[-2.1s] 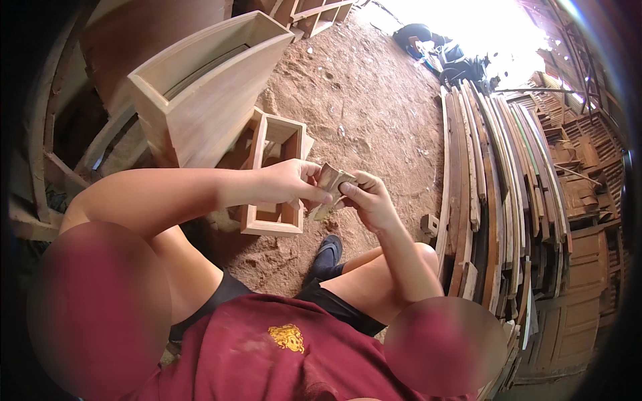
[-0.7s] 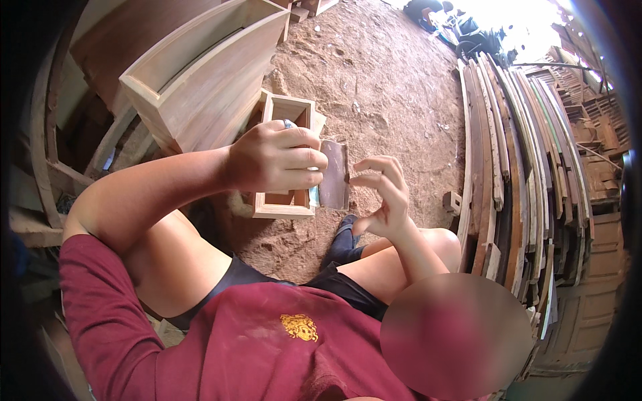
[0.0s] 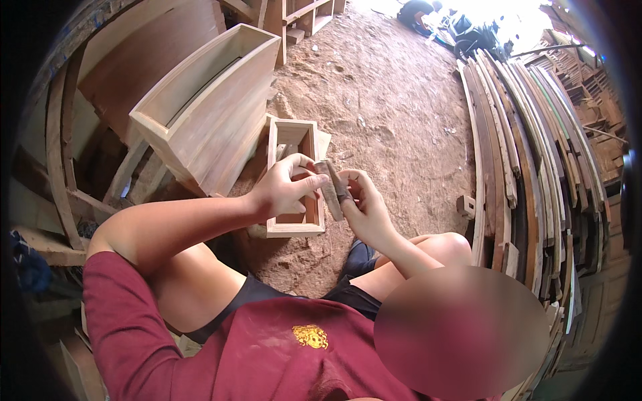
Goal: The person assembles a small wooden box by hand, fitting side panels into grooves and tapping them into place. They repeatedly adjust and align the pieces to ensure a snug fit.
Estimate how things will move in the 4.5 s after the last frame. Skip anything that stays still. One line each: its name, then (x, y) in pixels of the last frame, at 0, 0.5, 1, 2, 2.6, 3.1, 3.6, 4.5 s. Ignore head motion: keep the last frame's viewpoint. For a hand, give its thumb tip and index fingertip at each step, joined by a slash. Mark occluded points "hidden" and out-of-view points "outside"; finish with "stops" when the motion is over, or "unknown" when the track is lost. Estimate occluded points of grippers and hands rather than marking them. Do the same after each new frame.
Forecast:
sandpaper-wrapped sanding block: (332, 188) (330, 185) (337, 178) (322, 144) (317, 140) (326, 130) (323, 133) (322, 137)
left hand: (324, 180)/(317, 173) (320, 169)/(325, 174) (325, 177)/(326, 168) (288, 187)/(274, 145) (278, 162)/(264, 158) stops
right hand: (342, 197)/(340, 176) (329, 201)/(331, 179) (339, 180)/(337, 173) (324, 136)/(330, 141) (313, 127)/(320, 135) (322, 119)/(331, 122) (318, 123)/(327, 127) (317, 125)/(326, 128)

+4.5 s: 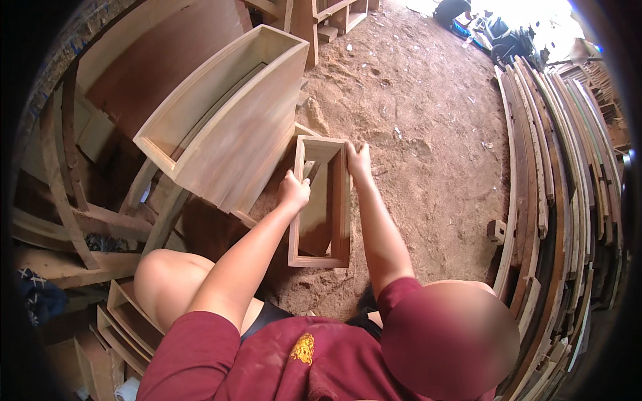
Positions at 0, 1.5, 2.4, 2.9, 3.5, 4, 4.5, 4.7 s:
sandpaper-wrapped sanding block: (353, 153) (359, 169) (344, 150) (359, 154) (364, 177) (359, 164) (360, 204) (366, 233)
right hand: (348, 141)/(358, 143) (354, 164)/(358, 162) (349, 142)/(356, 137) (350, 143)/(356, 139) (356, 166)/(363, 159) (355, 157)/(366, 149) (354, 196)/(364, 183) (356, 225)/(368, 210)

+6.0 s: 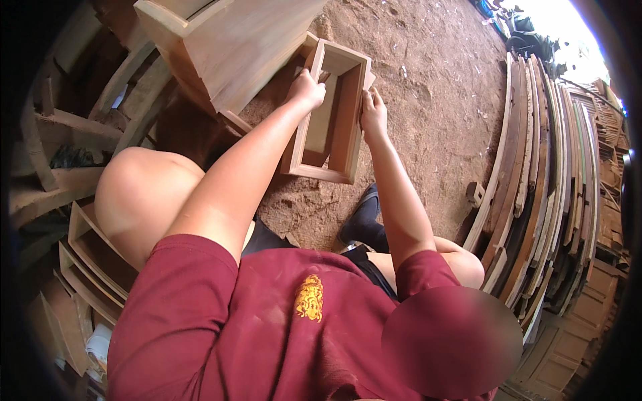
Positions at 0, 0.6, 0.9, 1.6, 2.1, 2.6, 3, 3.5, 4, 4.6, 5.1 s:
small wooden drawer box: (329, 112) (323, 110) (323, 109) (324, 114) (322, 116) (322, 121) (304, 132) stops
sandpaper-wrapped sanding block: (368, 102) (353, 166) (354, 163) (366, 94) (366, 85) (396, 136) (399, 159) (376, 134) (379, 137) (381, 117) (386, 170)
left hand: (322, 85)/(306, 74) (308, 87)/(301, 66) (306, 88)/(300, 65) (309, 91)/(301, 67) (312, 94)/(301, 70) (316, 97)/(317, 71) (322, 114)/(336, 107) (328, 112)/(331, 109) stops
right hand: (365, 91)/(370, 88) (351, 159)/(360, 150) (350, 157)/(356, 149) (367, 82)/(370, 84) (366, 75)/(374, 74) (398, 122)/(406, 117) (398, 143)/(396, 140) (376, 118)/(377, 118) (379, 121)/(380, 118) (381, 103)/(380, 104) (383, 160)/(390, 153)

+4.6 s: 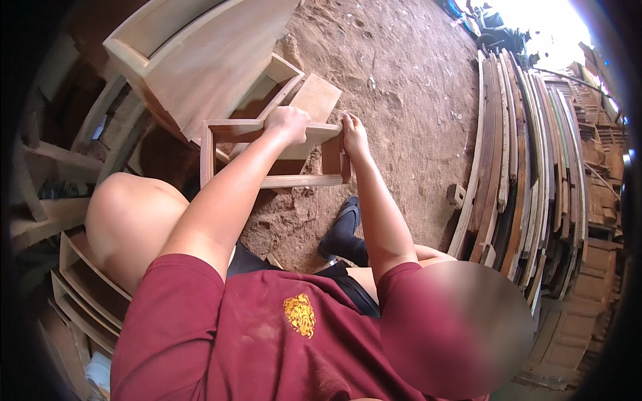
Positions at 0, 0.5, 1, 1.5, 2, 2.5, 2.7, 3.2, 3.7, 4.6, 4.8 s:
small wooden drawer box: (276, 155) (277, 155) (268, 153) (266, 154) (293, 114) (295, 124) (300, 125) (297, 121) (296, 113) (287, 113) (287, 110)
sandpaper-wrapped sanding block: (347, 131) (357, 183) (350, 133) (333, 134) (362, 114) (355, 129) (359, 146) (306, 161) (328, 121) (303, 137) (302, 131)
left hand: (295, 133)/(298, 129) (296, 133)/(301, 128) (272, 135)/(265, 98) (211, 136)/(211, 122) (233, 105)/(233, 90) (254, 151)/(256, 94) (267, 154)/(269, 95) (290, 143)/(290, 96) (294, 120)/(285, 80) (280, 124)/(276, 82) (291, 114)/(277, 76)
right hand: (346, 118)/(345, 118) (353, 173)/(360, 166) (336, 143)/(351, 143) (329, 146)/(337, 117) (354, 121)/(366, 103) (347, 135)/(361, 118) (350, 149)/(366, 138) (301, 172)/(308, 160) (329, 131)/(322, 119) (297, 151)/(297, 133) (293, 147)/(297, 124)

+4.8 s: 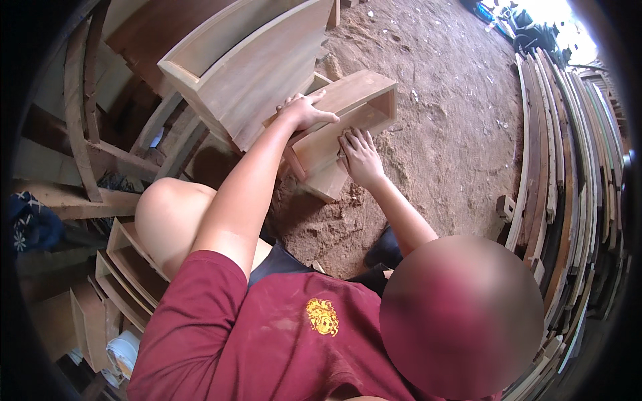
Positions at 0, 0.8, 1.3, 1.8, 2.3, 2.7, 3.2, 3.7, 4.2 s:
small wooden drawer box: (333, 122) (341, 125) (341, 125) (349, 135) stops
sandpaper-wrapped sanding block: (348, 142) (379, 133) (362, 138) (357, 160) (334, 160) (316, 161) (372, 136) (308, 161) hidden
left hand: (336, 126)/(322, 91) (346, 131)/(335, 92) (345, 137)/(333, 95) (343, 155)/(340, 108) (335, 152)/(336, 107) stops
right hand: (341, 157)/(343, 135) (368, 142)/(366, 131) (351, 146)/(350, 142) (347, 159)/(351, 148) (336, 154)/(344, 145) (320, 161)/(325, 151) (331, 150)/(348, 138) (323, 145)/(336, 132) (332, 132)/(343, 120)

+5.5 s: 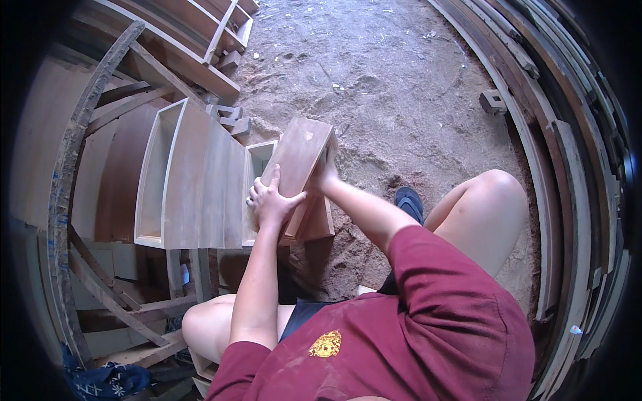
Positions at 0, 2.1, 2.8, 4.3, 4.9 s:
left hand: (304, 197)/(276, 166) (309, 194)/(281, 164) (311, 191)/(284, 162) stops
right hand: (298, 191)/(298, 161) (313, 168)/(310, 150) (310, 203)/(303, 184) (304, 209)/(296, 200) unknown

